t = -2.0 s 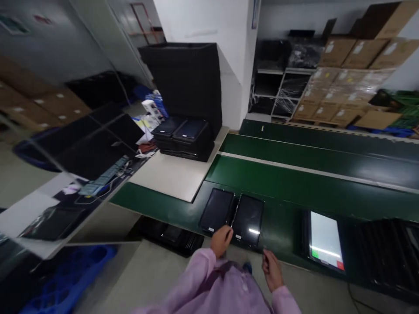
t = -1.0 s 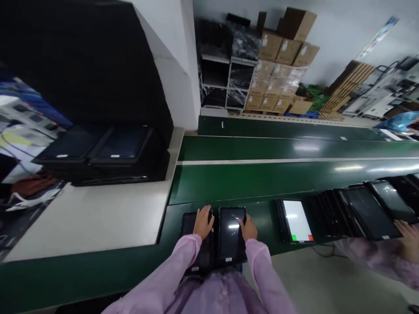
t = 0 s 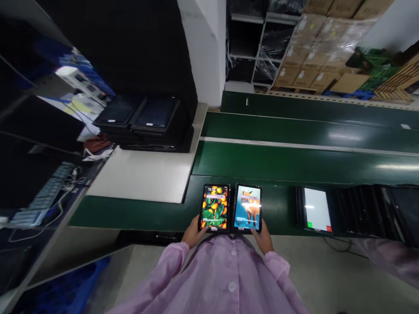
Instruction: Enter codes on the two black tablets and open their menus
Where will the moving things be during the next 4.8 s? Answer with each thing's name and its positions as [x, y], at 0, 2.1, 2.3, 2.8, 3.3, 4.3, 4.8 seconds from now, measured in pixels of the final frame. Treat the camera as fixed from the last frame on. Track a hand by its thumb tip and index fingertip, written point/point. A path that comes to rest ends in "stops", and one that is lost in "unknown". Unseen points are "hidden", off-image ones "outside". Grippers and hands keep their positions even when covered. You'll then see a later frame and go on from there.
left hand: [206, 225]/[202, 213] [206, 225]/[202, 217] [206, 224]/[201, 218] [206, 220]/[201, 219] [205, 218]/[200, 218] [217, 225]/[216, 213] [219, 227]/[222, 215]
right hand: [252, 227]/[258, 216] [251, 227]/[257, 217] [251, 223]/[259, 217] [251, 223]/[259, 220] [251, 222]/[258, 218] [244, 223]/[247, 230] [248, 222]/[249, 228]

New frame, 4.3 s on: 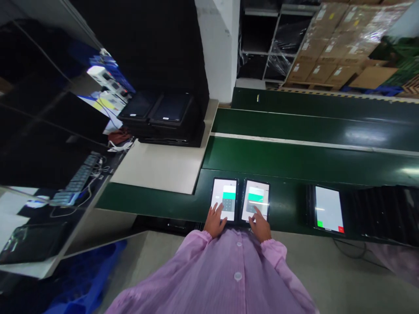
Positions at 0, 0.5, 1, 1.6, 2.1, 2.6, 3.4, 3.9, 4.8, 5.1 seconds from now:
left hand: [225, 218]/[225, 206] [227, 219]/[230, 209] [226, 220]/[229, 210] [237, 218]/[241, 212] [257, 207]/[255, 211] [258, 210]/[255, 212] [244, 214]/[242, 218] [240, 213]/[239, 217] [228, 206]/[227, 209] [228, 206]/[227, 210]
right hand: [252, 218]/[254, 224] [256, 217]/[256, 223] [257, 219]/[257, 225] [257, 218]/[253, 226] [265, 214]/[263, 216] [264, 211]/[262, 213] [250, 217]/[249, 219] [258, 209]/[258, 213] [232, 206]/[232, 209] [233, 205]/[233, 208]

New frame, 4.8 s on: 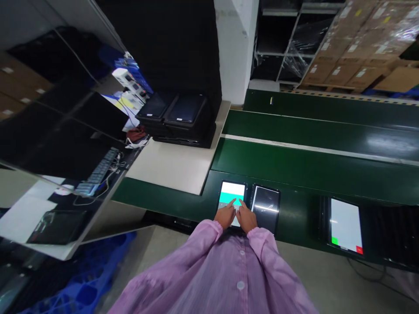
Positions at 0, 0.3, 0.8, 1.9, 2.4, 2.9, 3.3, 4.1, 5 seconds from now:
left hand: [235, 210]/[234, 213] [235, 211]/[233, 214] [220, 216]/[222, 218] [223, 216]/[223, 219] [219, 215]/[220, 216] [218, 210]/[217, 204] [217, 210]/[217, 204] [217, 211]/[217, 205] [219, 206]/[218, 206]
right hand: [239, 211]/[239, 214] [240, 210]/[239, 213] [230, 216]/[229, 219] [231, 215]/[231, 217] [238, 211]/[238, 214] [250, 214]/[249, 219] [238, 220]/[238, 223] [239, 220]/[238, 223] [235, 211]/[236, 214]

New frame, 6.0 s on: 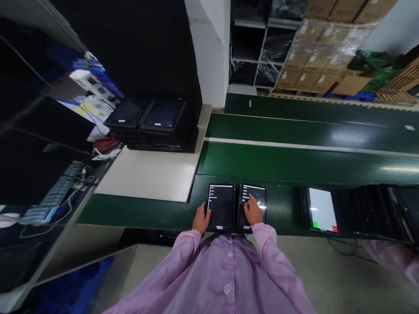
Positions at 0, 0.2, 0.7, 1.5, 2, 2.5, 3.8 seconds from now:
left hand: [208, 209]/[205, 202] [210, 205]/[209, 196] [210, 202]/[209, 195] [204, 212]/[206, 213] [210, 210]/[205, 205] [214, 200]/[211, 192] [208, 208]/[205, 205]
right hand: [246, 203]/[245, 208] [260, 210]/[259, 211] [265, 220]/[266, 216] [261, 219]/[265, 217] [264, 217]/[266, 216] [254, 208]/[259, 201] [228, 211]/[235, 201]

